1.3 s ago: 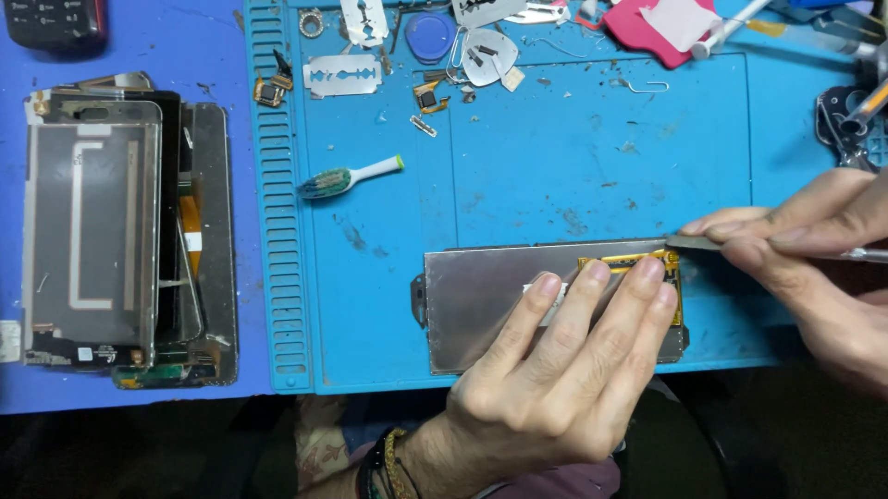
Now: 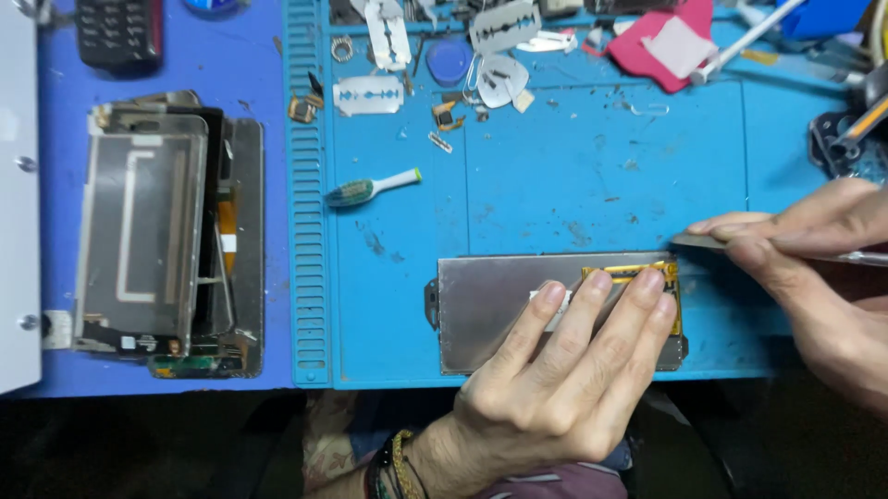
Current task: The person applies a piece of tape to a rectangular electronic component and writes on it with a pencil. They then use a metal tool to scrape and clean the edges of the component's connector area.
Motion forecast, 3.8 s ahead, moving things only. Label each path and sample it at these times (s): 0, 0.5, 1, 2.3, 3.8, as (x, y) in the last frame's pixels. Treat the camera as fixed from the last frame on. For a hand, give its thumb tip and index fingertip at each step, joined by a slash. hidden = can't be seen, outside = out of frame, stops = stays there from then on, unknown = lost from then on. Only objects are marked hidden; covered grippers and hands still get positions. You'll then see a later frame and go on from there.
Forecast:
double-ended metal spatula: (816, 254) outside outside stops
short white and green toothbrush: (373, 187) (373, 187) (373, 187) (398, 200) (669, 237)
left hand: (668, 328)/(674, 297) (680, 337)/(695, 327) (700, 373)/(735, 319) (686, 366)/(682, 359) (700, 342)/(717, 295)
right hand: (743, 231)/(730, 251) outside/(847, 265) outside (431, 194)/(440, 197) (745, 233)/(693, 216)

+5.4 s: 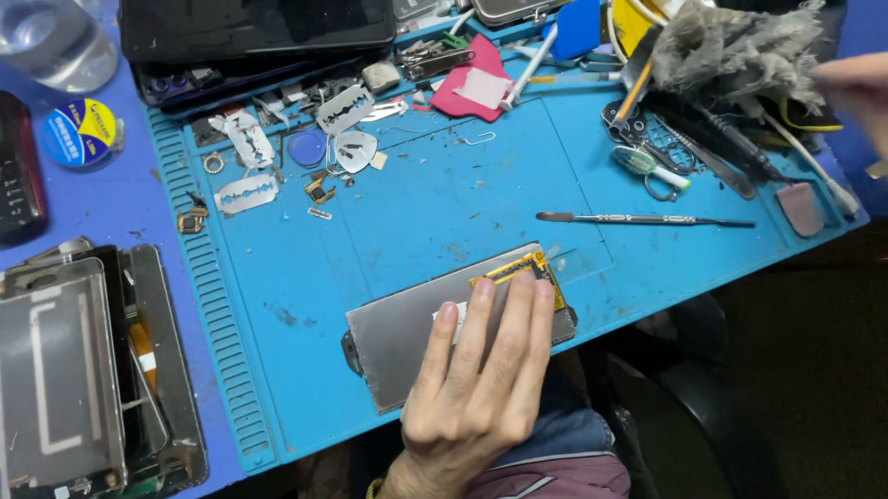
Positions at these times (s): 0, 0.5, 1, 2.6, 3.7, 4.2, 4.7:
black curved tweezers: (735, 146) (735, 146) (713, 254) (412, 219) hidden hidden (501, 241)
left hand: (533, 309)/(543, 281) (563, 309)/(555, 300) (556, 315)/(553, 306) (537, 300)/(532, 287) (538, 285)/(528, 282) (530, 287)/(526, 279) (530, 290)/(525, 281)

